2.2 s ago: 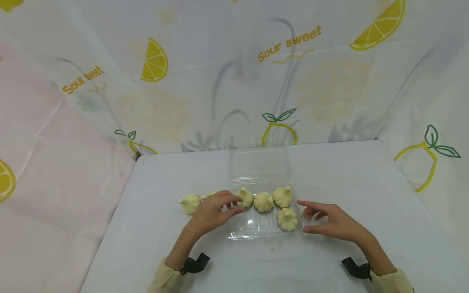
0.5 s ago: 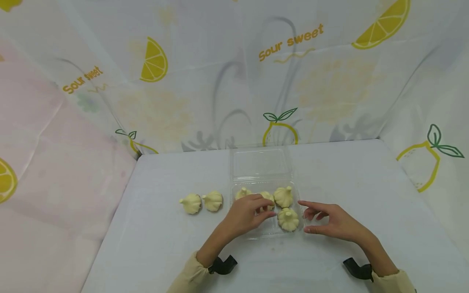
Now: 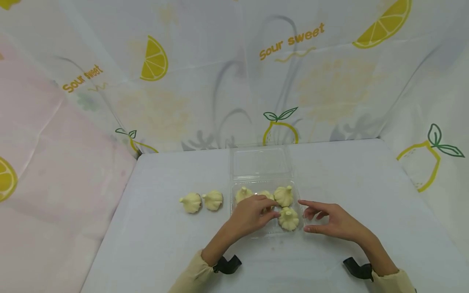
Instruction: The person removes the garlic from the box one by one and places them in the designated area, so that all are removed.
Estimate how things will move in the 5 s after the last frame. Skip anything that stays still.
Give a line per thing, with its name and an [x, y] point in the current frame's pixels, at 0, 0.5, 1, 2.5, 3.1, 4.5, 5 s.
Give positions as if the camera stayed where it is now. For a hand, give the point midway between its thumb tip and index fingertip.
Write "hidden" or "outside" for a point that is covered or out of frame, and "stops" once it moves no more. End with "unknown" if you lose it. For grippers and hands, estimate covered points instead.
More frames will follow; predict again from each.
white garlic bulb: [289, 219] [289, 219] [289, 219] [284, 218] [282, 215] [235, 192] [203, 183]
left hand: [275, 213] [278, 213] [281, 215] [278, 215] [273, 213] [222, 189] [190, 181]

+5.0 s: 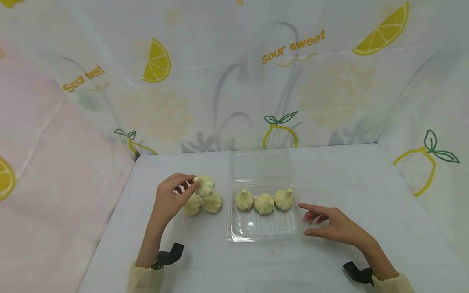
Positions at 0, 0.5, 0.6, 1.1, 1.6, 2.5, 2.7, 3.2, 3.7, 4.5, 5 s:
white garlic bulb: [204, 186] [174, 186] [173, 187] [172, 195] [172, 202] [174, 207] stops
left hand: [191, 183] [160, 183] [158, 184] [157, 191] [158, 197] [162, 202] [162, 202] [163, 199] [175, 198] [201, 195] [218, 194]

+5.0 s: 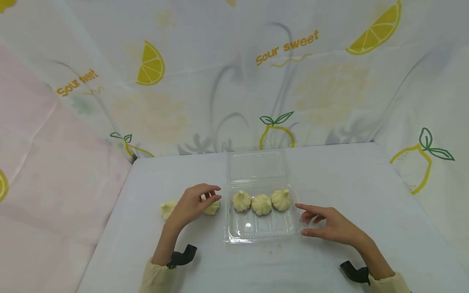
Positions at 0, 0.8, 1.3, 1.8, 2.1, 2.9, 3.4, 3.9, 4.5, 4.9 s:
white garlic bulb: [241, 202] [241, 202] [241, 202] [242, 202] [243, 204] [243, 205] [237, 204] [228, 202] [219, 207] [213, 215]
left hand: [214, 196] [228, 193] [233, 194] [236, 197] [236, 199] [234, 201] [227, 200] [217, 200] [207, 205] [202, 212]

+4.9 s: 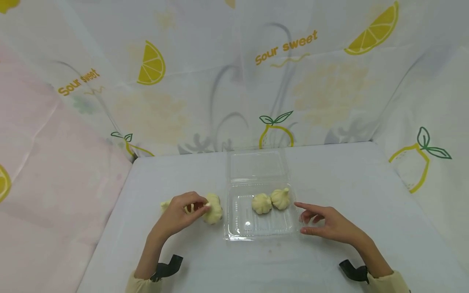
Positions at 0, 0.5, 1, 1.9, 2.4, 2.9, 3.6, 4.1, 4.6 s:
white garlic bulb: [213, 213] [208, 218] [207, 223] stops
left hand: [202, 210] [198, 216] [197, 219] [198, 219] [205, 214] [215, 209] [228, 203] [235, 198] [244, 200]

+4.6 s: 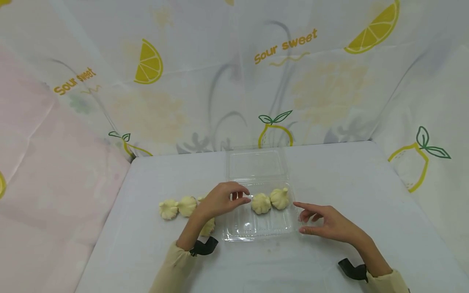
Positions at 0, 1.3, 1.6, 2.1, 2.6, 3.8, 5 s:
white garlic bulb: [261, 203] [261, 203] [262, 205] [261, 206] [258, 210] [247, 206] [217, 199]
left hand: [244, 200] [261, 202] [264, 205] [262, 207] [257, 207] [242, 205] [204, 200]

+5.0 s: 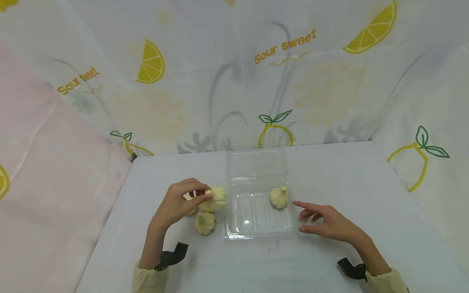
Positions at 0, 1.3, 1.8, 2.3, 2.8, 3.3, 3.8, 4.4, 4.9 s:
white garlic bulb: [217, 197] [186, 211] [186, 219] [185, 222] [186, 226] stops
left hand: [204, 198] [174, 209] [175, 215] [177, 219] [177, 222] [181, 213] [197, 205] [219, 199] [237, 191]

